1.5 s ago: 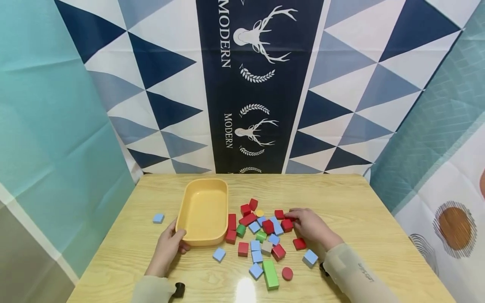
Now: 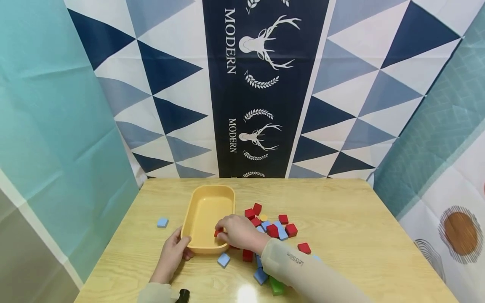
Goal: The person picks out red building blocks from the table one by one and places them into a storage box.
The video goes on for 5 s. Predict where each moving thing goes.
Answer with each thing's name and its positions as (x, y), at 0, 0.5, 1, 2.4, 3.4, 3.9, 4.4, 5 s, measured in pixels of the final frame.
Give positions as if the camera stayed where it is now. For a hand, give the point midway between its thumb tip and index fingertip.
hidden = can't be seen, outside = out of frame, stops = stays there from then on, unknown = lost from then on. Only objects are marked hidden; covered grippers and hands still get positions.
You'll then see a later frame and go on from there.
flat red square block: (283, 219) (283, 219) (282, 220) (219, 239) (209, 231) stops
red cube block: (292, 230) (292, 230) (292, 230) (292, 230) (292, 230) (292, 230) (292, 230) (302, 228)
right hand: (225, 234) (266, 212) (286, 222) (223, 241) (226, 244) (251, 224) (307, 231) (305, 231)

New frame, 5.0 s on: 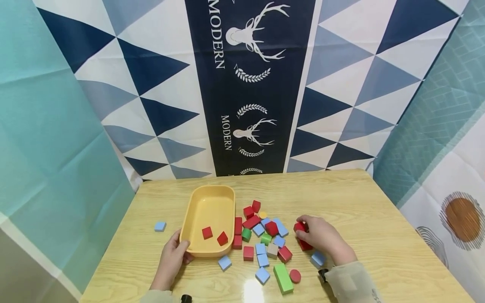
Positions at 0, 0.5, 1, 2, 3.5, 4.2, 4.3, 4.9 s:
red cube block: (299, 227) (288, 222) (227, 239) (224, 232) stops
flat red square block: (305, 245) (305, 245) (305, 245) (305, 245) (302, 243) (246, 236) (235, 239) (218, 246)
right hand: (304, 227) (294, 220) (235, 237) (235, 254) (310, 246) (252, 237) (240, 240) (224, 247)

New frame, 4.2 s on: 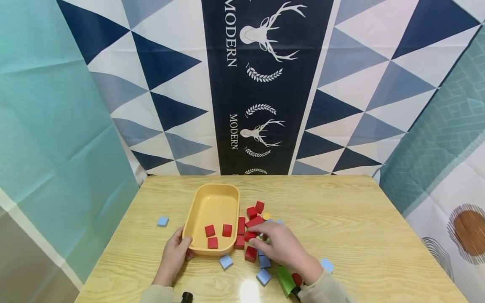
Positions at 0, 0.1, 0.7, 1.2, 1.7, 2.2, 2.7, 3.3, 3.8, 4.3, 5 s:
flat red square block: (251, 237) (239, 240) (222, 245) stops
red cube block: (288, 256) (288, 256) (288, 256) (288, 256) (288, 256) (288, 256) (288, 256) (256, 237) (232, 239) (225, 239) (225, 239)
right hand: (256, 238) (244, 240) (227, 246) (229, 252) (244, 244) (306, 237) (296, 260) (265, 244) (239, 242) (238, 253) (240, 253)

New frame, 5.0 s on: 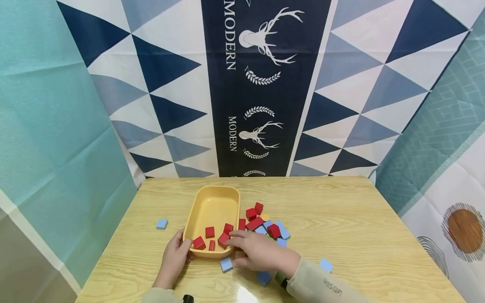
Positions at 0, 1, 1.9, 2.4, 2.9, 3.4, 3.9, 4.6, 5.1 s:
red round block: hidden (301, 279) (235, 218) stops
right hand: (238, 254) (308, 284) (243, 221) (239, 217) (238, 218) (268, 210) (282, 235) (274, 233) (270, 227)

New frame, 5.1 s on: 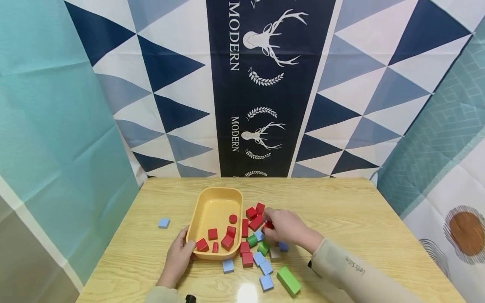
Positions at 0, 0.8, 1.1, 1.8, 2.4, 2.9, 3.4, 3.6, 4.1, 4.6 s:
red cube block: (269, 225) hidden hidden (231, 239) stops
red triangular block: (260, 208) (260, 208) (260, 208) (260, 209) (260, 209) (264, 212) (263, 214) (258, 202) (228, 222) (225, 225)
right hand: (272, 227) (235, 246) (236, 246) (268, 209) (265, 209) (272, 213) (271, 215) (263, 206) (240, 219) (243, 213)

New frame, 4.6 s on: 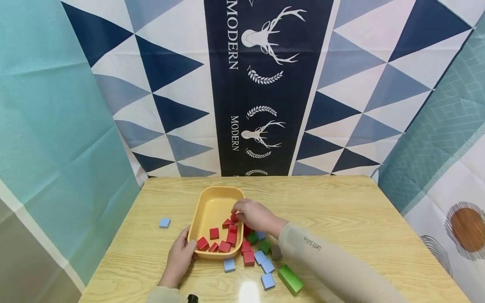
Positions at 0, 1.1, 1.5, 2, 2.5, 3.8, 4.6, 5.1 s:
red cube block: hidden (252, 203) (235, 212) stops
long red rectangular block: (258, 222) (258, 222) hidden hidden hidden (258, 222) (227, 220) (224, 228)
right hand: (243, 213) (262, 206) (245, 214) (244, 217) (244, 215) (263, 224) (238, 223) (235, 230)

